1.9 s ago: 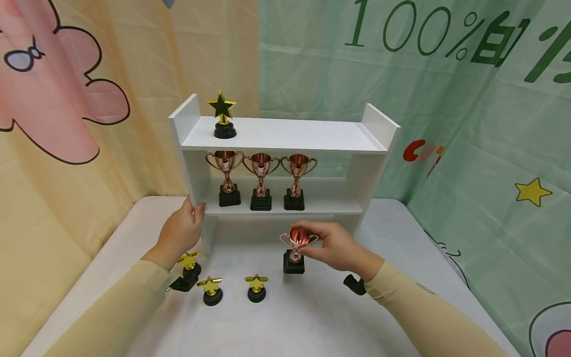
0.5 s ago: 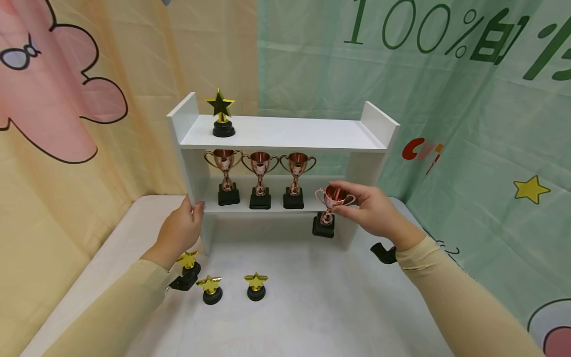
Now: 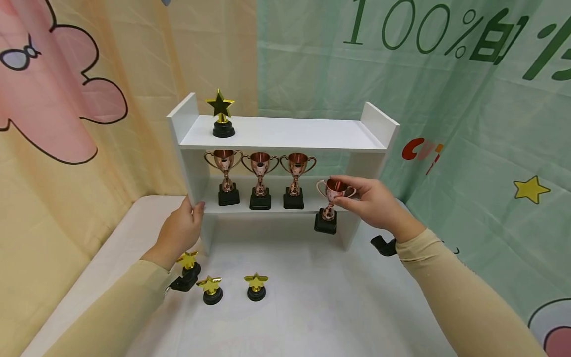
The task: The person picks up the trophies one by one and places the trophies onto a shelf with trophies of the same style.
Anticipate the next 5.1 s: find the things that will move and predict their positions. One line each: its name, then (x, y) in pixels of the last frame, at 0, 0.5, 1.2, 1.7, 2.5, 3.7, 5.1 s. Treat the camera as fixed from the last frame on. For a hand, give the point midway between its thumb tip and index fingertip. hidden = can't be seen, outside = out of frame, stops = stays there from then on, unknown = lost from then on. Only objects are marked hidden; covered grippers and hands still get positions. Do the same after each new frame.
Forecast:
bronze cup trophy: (330, 206) (333, 203) (332, 190) (333, 186) stops
right hand: (331, 191) (334, 187) (335, 173) (333, 170) (331, 168) (331, 166) (346, 167)

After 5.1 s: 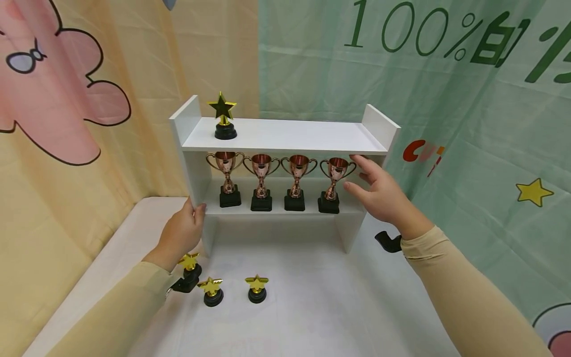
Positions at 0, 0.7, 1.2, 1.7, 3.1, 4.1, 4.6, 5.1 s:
left hand: (198, 198) (198, 198) (199, 198) (198, 197) (199, 200) (219, 256) (260, 282) (262, 282)
right hand: (347, 169) (364, 193) (362, 206) (363, 209) (356, 206) stops

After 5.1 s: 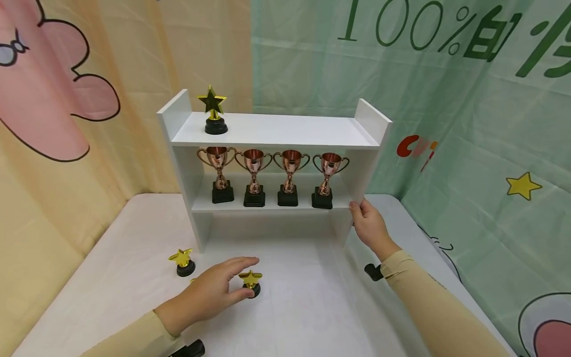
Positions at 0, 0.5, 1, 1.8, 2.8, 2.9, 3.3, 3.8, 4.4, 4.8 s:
gold star trophy: (251, 284) (251, 284) (251, 284) (252, 283) (256, 288) (257, 287) (257, 270) (256, 235) (254, 183) (253, 150)
left hand: (255, 278) (248, 274) (252, 275) (252, 277) (255, 279) (256, 278) (257, 261) (253, 224) (250, 169) (249, 133)

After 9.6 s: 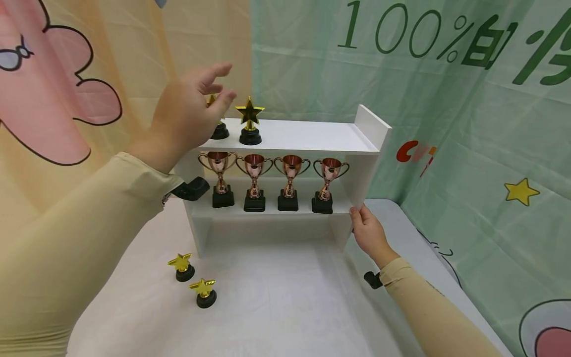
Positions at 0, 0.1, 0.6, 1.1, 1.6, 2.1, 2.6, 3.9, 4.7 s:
left hand: (232, 76) (226, 73) (187, 139) (167, 220) (168, 255) (174, 260) (176, 260) (180, 259) (181, 260)

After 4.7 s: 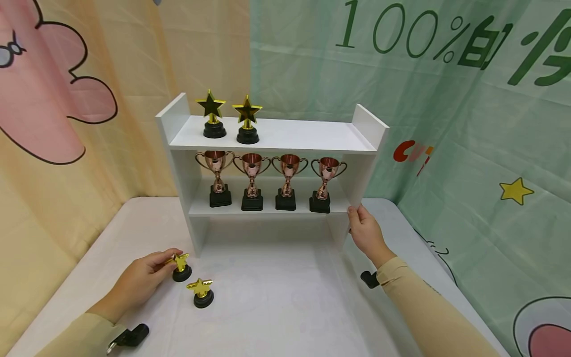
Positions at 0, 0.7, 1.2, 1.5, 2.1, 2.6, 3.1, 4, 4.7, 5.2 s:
gold star trophy: (181, 267) (175, 265) (181, 253) (194, 247) (224, 229) (250, 199) (263, 177) (284, 126) (287, 124) (289, 125)
left hand: (177, 260) (169, 255) (174, 244) (187, 238) (220, 217) (247, 187) (262, 164) (289, 105) (291, 104) (293, 105)
right hand: (347, 206) (352, 195) (353, 195) stops

